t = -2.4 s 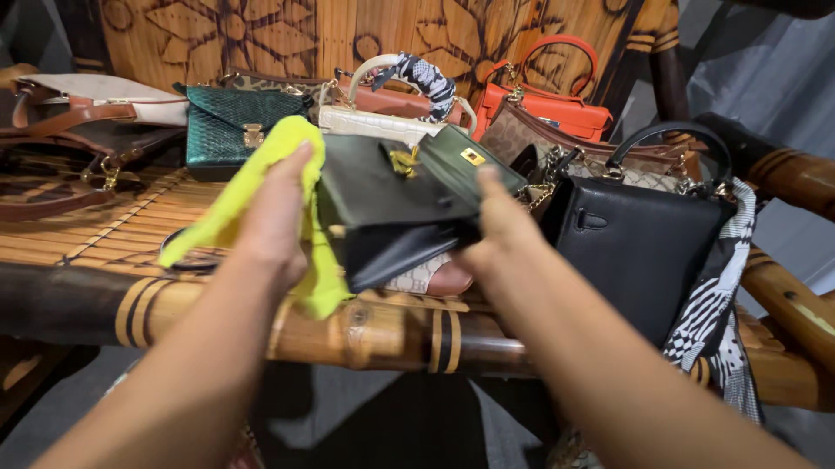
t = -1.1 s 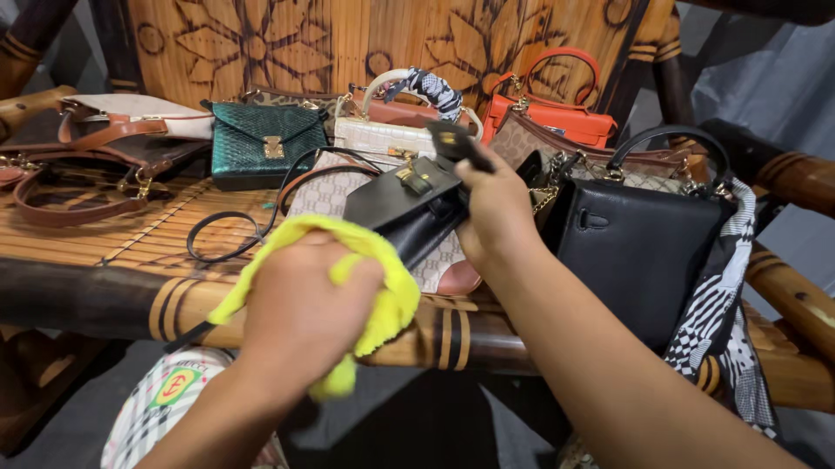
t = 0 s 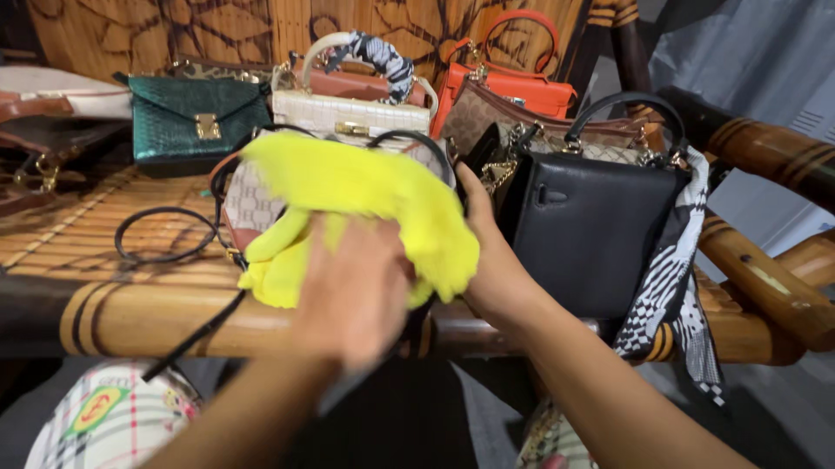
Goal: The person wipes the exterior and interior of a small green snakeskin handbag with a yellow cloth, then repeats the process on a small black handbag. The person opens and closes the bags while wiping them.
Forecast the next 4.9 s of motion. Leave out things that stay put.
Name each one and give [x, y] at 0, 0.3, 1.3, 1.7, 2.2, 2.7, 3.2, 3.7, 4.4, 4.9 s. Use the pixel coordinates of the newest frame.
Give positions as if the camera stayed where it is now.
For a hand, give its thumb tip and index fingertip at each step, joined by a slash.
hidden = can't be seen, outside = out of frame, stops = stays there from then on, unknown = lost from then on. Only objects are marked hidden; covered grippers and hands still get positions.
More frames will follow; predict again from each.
yellow cloth: [359, 202] [257, 222] [284, 258] [317, 196] [214, 304] [280, 271] [316, 260] [296, 271] [137, 308] [110, 335]
small black handbag with strap: [424, 297] [352, 253] [366, 277] [359, 288] [353, 275] [387, 275] [396, 302] [388, 302] [329, 294] [324, 299]
left hand: [390, 261]/[388, 239] [274, 128]/[302, 141] [220, 122]/[256, 126] [322, 124]/[355, 133] [280, 262]/[265, 237] [349, 259]/[341, 232] [400, 264]/[411, 242] [367, 282]/[380, 246] [47, 237]/[86, 234] [30, 348]/[86, 310]
right hand: [419, 256]/[460, 173] [385, 270]/[361, 215] [397, 274]/[377, 269] [368, 296]/[370, 281] [398, 279]/[381, 279] [422, 262]/[392, 271] [446, 251]/[396, 264] [420, 263]/[397, 271] [432, 215]/[418, 219] [420, 210]/[408, 215]

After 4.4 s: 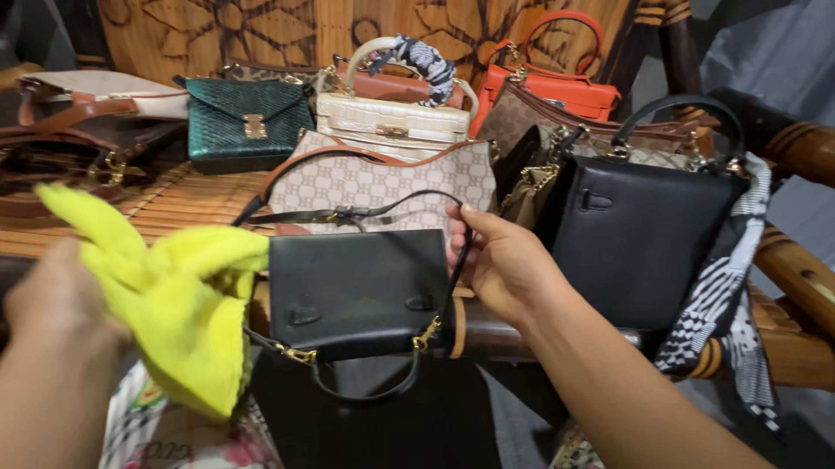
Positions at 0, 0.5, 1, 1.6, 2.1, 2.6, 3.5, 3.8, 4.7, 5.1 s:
yellow cloth: [176, 293] [152, 318] [249, 257] [387, 75] outside [328, 86] [351, 134] [376, 115] [288, 80] [454, 36]
small black handbag with strap: [359, 289] [353, 293] [364, 285] [392, 262] [390, 231] [398, 359] [351, 362] [356, 365] [369, 401] [420, 424]
left hand: [97, 222]/[131, 221] [81, 327]/[131, 294] [243, 260]/[216, 232] [361, 60]/[337, 37] outside outside [337, 80]/[311, 56] [366, 43]/[343, 26] [200, 38]/[208, 7] outside
right hand: [465, 213]/[450, 217] [452, 207]/[440, 212] [460, 210]/[447, 217] [357, 180]/[356, 145] [452, 182]/[453, 172] [421, 82]/[424, 113] [427, 150]/[422, 123] [393, 77]/[392, 92] [478, 0]/[452, 32] outside

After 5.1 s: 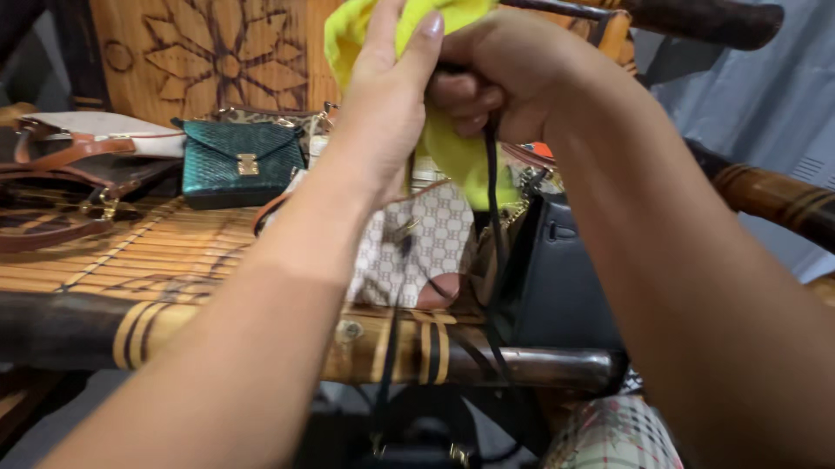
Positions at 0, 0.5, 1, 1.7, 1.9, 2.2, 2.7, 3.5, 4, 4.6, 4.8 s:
yellow cloth: [437, 98] [381, 97] [464, 130] [417, 338] [395, 258] [309, 187] [311, 191] [227, 264] [387, 211] [251, 102] [173, 212]
small black handbag with strap: [411, 436] [370, 437] [349, 452] [427, 445] [394, 390] [390, 263] [415, 198] [429, 265] [434, 274] [448, 219] [427, 226]
left hand: [416, 28]/outside [316, 2]/outside [433, 115]/[426, 83] [401, 310]/[395, 309] [374, 202]/[366, 222] [260, 94]/[279, 105] [248, 129]/[276, 133] [232, 197]/[230, 212] [421, 239]/[420, 201] [211, 69]/[202, 55] [218, 97]/[201, 99]
right hand: [430, 38]/[446, 61] outside/[488, 38] outside/[535, 17] outside [504, 75]/[490, 121] [416, 216]/[457, 204] [397, 243]/[488, 226] [405, 329]/[393, 249] [402, 330]/[411, 273] [448, 270]/[454, 208] [488, 210]/[483, 165]

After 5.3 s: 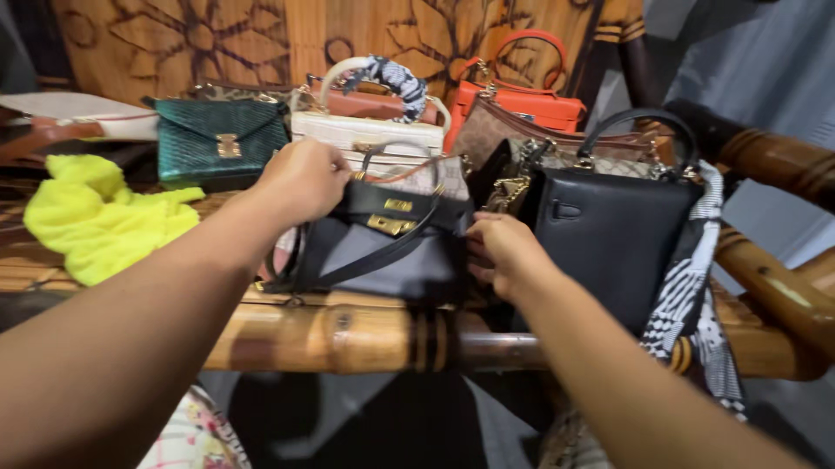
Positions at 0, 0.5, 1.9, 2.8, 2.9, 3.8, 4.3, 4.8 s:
small black handbag with strap: [385, 241] [389, 244] [392, 257] [421, 118] [415, 139] [346, 152] [381, 222] [387, 250]
left hand: [351, 172]/[343, 173] [342, 170]/[346, 162] [362, 219]/[360, 195] unknown
right hand: [472, 219]/[473, 212] [460, 208]/[463, 192] [475, 209]/[472, 214] [534, 28]/[523, 22] [518, 55]/[509, 54] [525, 134]/[517, 158] [437, 165]/[453, 160] [438, 203]/[456, 205]

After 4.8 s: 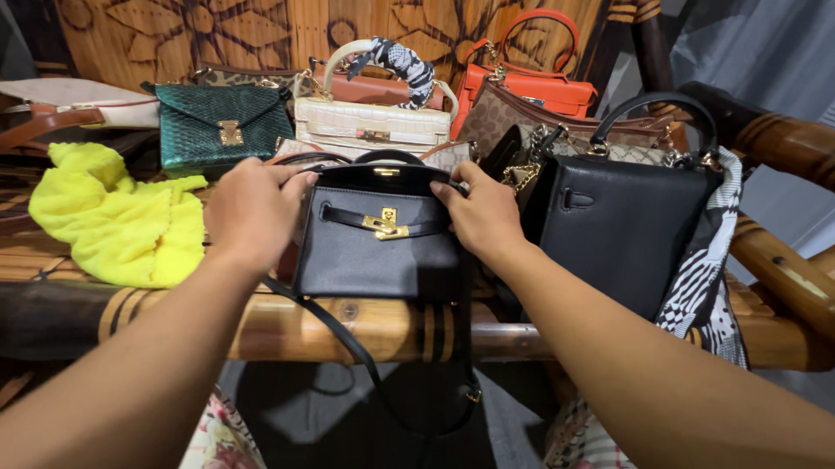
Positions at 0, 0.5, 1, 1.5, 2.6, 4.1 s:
left hand: [306, 181]/[296, 177] [284, 180]/[278, 185] [327, 179]/[317, 183] [346, 188]/[318, 164] [355, 170]/[335, 182] [449, 334]/[397, 225]
right hand: [433, 186]/[451, 189] [433, 190]/[453, 191] [447, 180]/[473, 184] [439, 192]/[456, 189] [464, 195]/[451, 210] [393, 174]/[393, 183]

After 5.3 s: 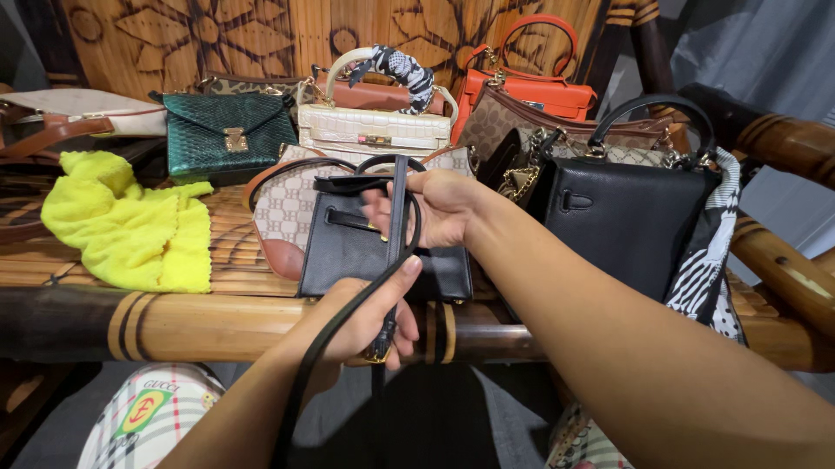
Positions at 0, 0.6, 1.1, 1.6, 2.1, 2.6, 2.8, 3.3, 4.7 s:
left hand: [409, 263]/[404, 336] [374, 325]/[368, 333] [255, 162]/[283, 153] [342, 186]/[335, 218] [422, 207]/[403, 230] [414, 200]/[413, 212] [397, 169]/[396, 179] [404, 118]/[403, 125] [425, 243]/[414, 219]
right hand: [399, 177]/[391, 191] [393, 181]/[398, 184] [395, 186]/[398, 190] [422, 135]/[394, 195] [431, 130]/[370, 196] [421, 161]/[385, 180] [416, 212]/[406, 189] [385, 256]/[392, 208] [405, 193]/[417, 167]

